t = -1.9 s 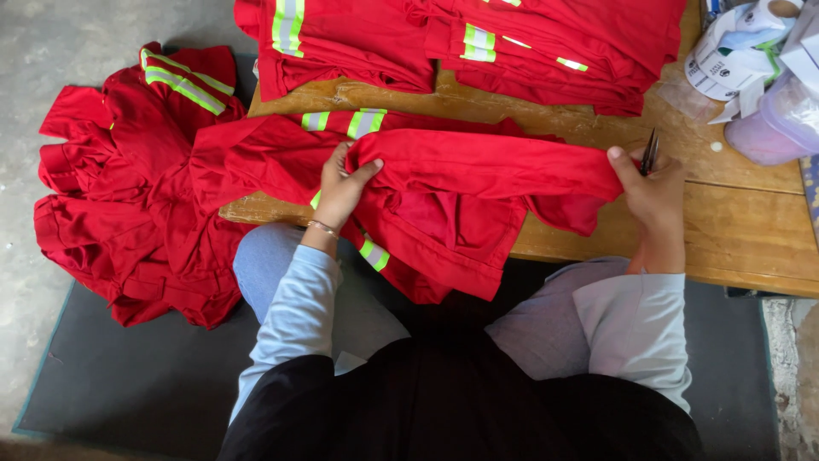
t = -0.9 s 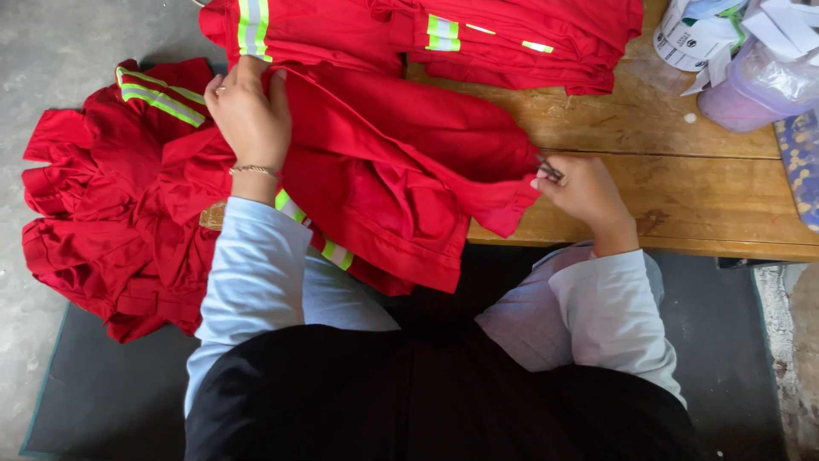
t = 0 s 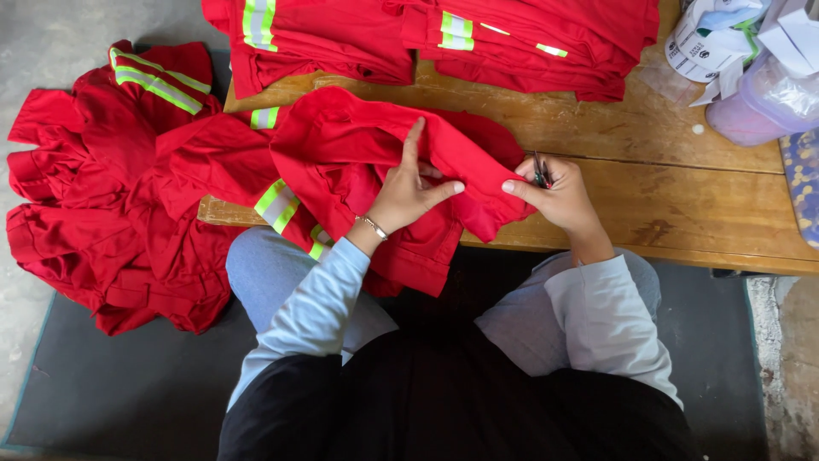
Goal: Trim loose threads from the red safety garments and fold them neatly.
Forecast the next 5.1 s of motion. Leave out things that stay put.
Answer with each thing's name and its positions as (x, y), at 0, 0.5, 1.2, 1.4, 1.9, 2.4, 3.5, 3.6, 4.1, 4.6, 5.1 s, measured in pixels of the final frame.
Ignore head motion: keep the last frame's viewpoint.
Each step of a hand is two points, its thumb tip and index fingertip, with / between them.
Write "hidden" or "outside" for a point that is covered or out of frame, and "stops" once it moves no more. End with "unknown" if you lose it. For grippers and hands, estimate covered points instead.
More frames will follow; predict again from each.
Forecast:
red and green thread snips: (540, 174) (521, 181) (495, 181) (489, 183) (465, 217) (452, 241) (457, 235) stops
left hand: (460, 191)/(419, 122) (454, 193)/(457, 176) (412, 198)/(414, 150) (452, 211)/(448, 163) (427, 212)/(412, 176) (444, 216)/(435, 200) (442, 220)/(434, 204) (444, 222)/(434, 206) (433, 222)/(422, 194) (430, 228)/(421, 195) (433, 228)/(426, 197)
right hand: (505, 185)/(515, 177) (491, 197)/(499, 181) (464, 197)/(468, 187) (454, 198)/(459, 184) (461, 215)/(457, 193) (446, 244)/(453, 224) (453, 230)/(457, 222) (453, 231)/(457, 221) (446, 240)/(439, 213) (445, 243)/(431, 221) (447, 242)/(442, 208)

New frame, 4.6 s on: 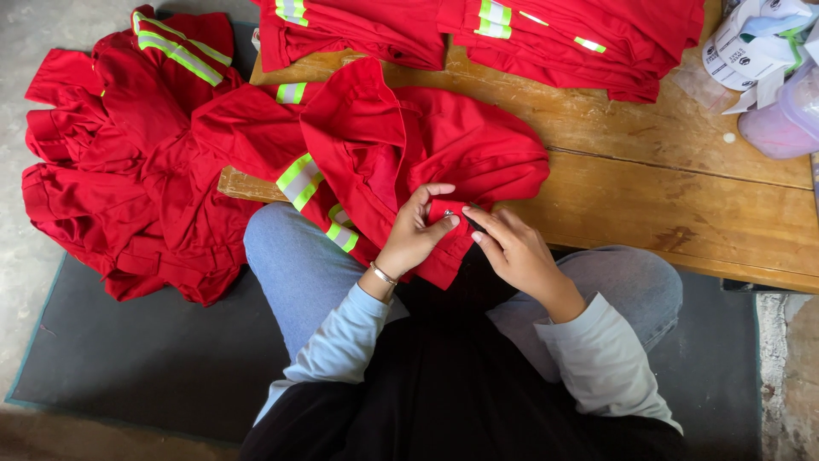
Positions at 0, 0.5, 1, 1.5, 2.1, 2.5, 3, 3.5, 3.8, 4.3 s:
right hand: (472, 234)/(459, 210) (474, 233)/(472, 198) (485, 231)/(467, 216) (484, 232)/(464, 216) (470, 234)/(465, 200) (471, 232)/(467, 214) stops

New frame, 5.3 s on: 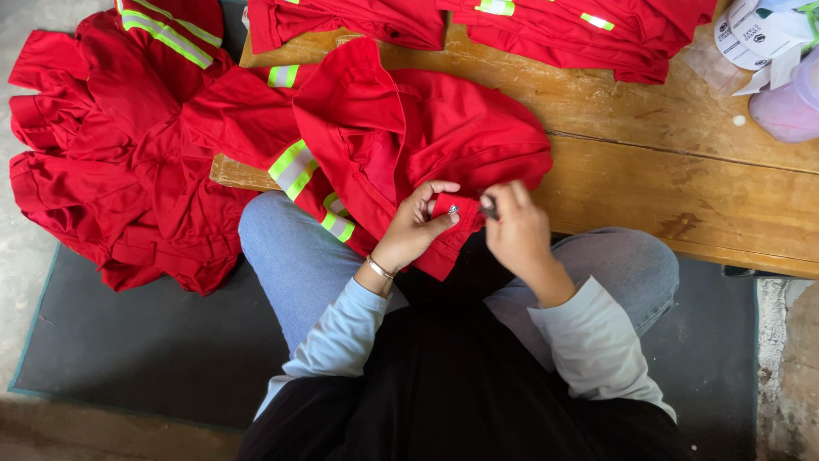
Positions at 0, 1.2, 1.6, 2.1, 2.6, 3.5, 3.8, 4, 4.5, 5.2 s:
red safety trousers with reflective stripes: (381, 138) (384, 142) (384, 143) (386, 142) (385, 143) (387, 153) (389, 153) (387, 157) (384, 160) (381, 160)
red and green thread snips: (490, 209) (515, 183) (478, 195) (537, 237) (565, 187) (560, 154) (560, 150) (566, 143) (552, 156) (531, 191)
left hand: (459, 217)/(457, 186) (475, 288)/(487, 264) (458, 240)/(459, 228) (464, 208)/(474, 182) (508, 273)/(492, 278) (420, 213)/(387, 176) (414, 209)/(418, 201) (426, 216)/(430, 210) (426, 226)/(426, 218) (414, 218)/(413, 210)
right hand: (489, 210)/(490, 195) (497, 180)/(502, 176) (479, 197)/(482, 194) (518, 253)/(522, 257) (542, 188)/(545, 181) (535, 157)/(547, 148) (543, 155)/(548, 153) (551, 143)/(556, 143) (520, 165)/(520, 155) (510, 204)/(507, 203)

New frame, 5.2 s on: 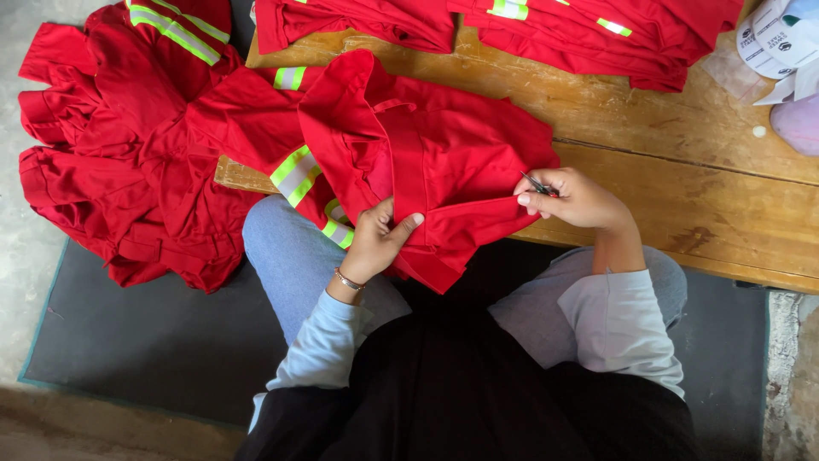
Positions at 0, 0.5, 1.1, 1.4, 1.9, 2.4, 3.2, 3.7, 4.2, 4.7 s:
red and green thread snips: (543, 188) (538, 188) (541, 190) (536, 189) (538, 190) (529, 185) (553, 154) (559, 148) (553, 158) (559, 152)
left hand: (423, 213)/(422, 205) (461, 229)/(448, 197) (463, 225)/(464, 225) (479, 231)/(477, 232) (475, 235)/(468, 226) (466, 227)/(456, 226) (403, 191)/(392, 180) (365, 171)/(366, 171) (374, 173)/(378, 173) (419, 211)/(401, 166)
right hand: (521, 201)/(518, 200) (514, 204)/(511, 200) (517, 192)/(516, 164) (503, 191)/(509, 177) (515, 201)/(513, 168) (518, 194)/(505, 171) (535, 160)/(543, 133) (531, 153)/(540, 156) (527, 155)/(542, 160) (525, 150)/(548, 155)

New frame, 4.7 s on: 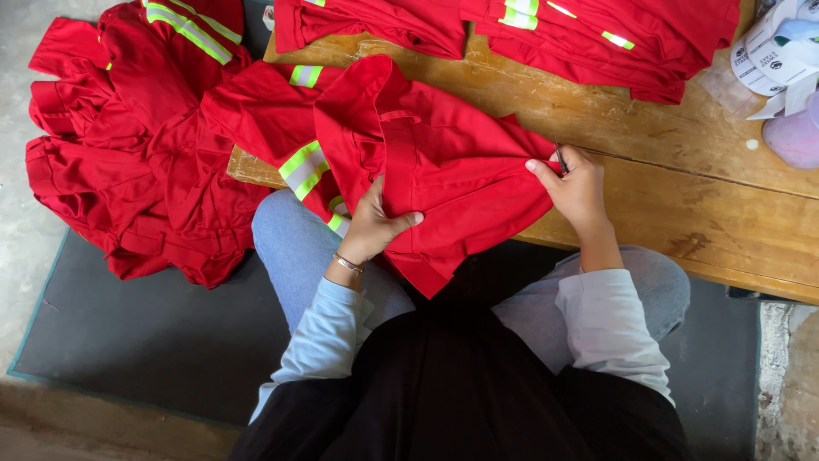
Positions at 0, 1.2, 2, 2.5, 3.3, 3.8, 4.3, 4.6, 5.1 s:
red and green thread snips: (563, 164) (508, 215) stops
left hand: (428, 217)/(411, 173) (419, 212)/(407, 173) (419, 212)/(407, 174) (419, 210)/(407, 173) (420, 207)/(410, 169) (420, 212)/(407, 168) (425, 228)/(386, 161) stops
right hand: (530, 162)/(553, 167) (493, 219)/(488, 201) (499, 218)/(489, 184) stops

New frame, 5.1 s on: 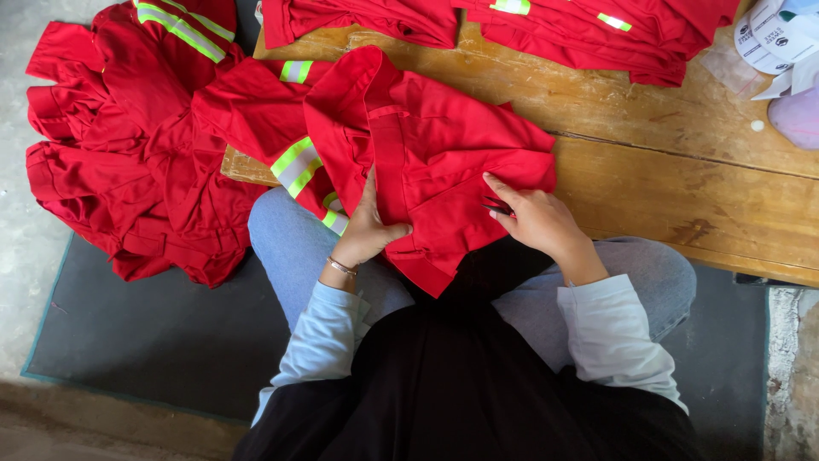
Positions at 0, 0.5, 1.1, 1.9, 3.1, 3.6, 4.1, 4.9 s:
red safety trousers with reflective stripes: (393, 151) (393, 154) (397, 156) (399, 150) (434, 139) (426, 130) (422, 168) (420, 166)
red and green thread snips: (502, 207) (654, 136) (672, 173) (684, 187) (684, 187) (684, 187) (684, 187) (692, 181)
left hand: (420, 225)/(379, 156) (420, 205)/(386, 162) (467, 186)/(442, 134) (429, 142)/(445, 146) (411, 111)/(380, 130) (465, 95)/(464, 53) (544, 145)/(553, 50) (491, 138)/(483, 85)
right hand: (498, 215)/(486, 178) (651, 150)/(660, 130) (661, 186)/(668, 181) (445, 245)/(410, 233) (628, 123)/(624, 121) (562, 63)/(595, 21) (503, 148)/(531, 83) (709, 197)/(710, 196)

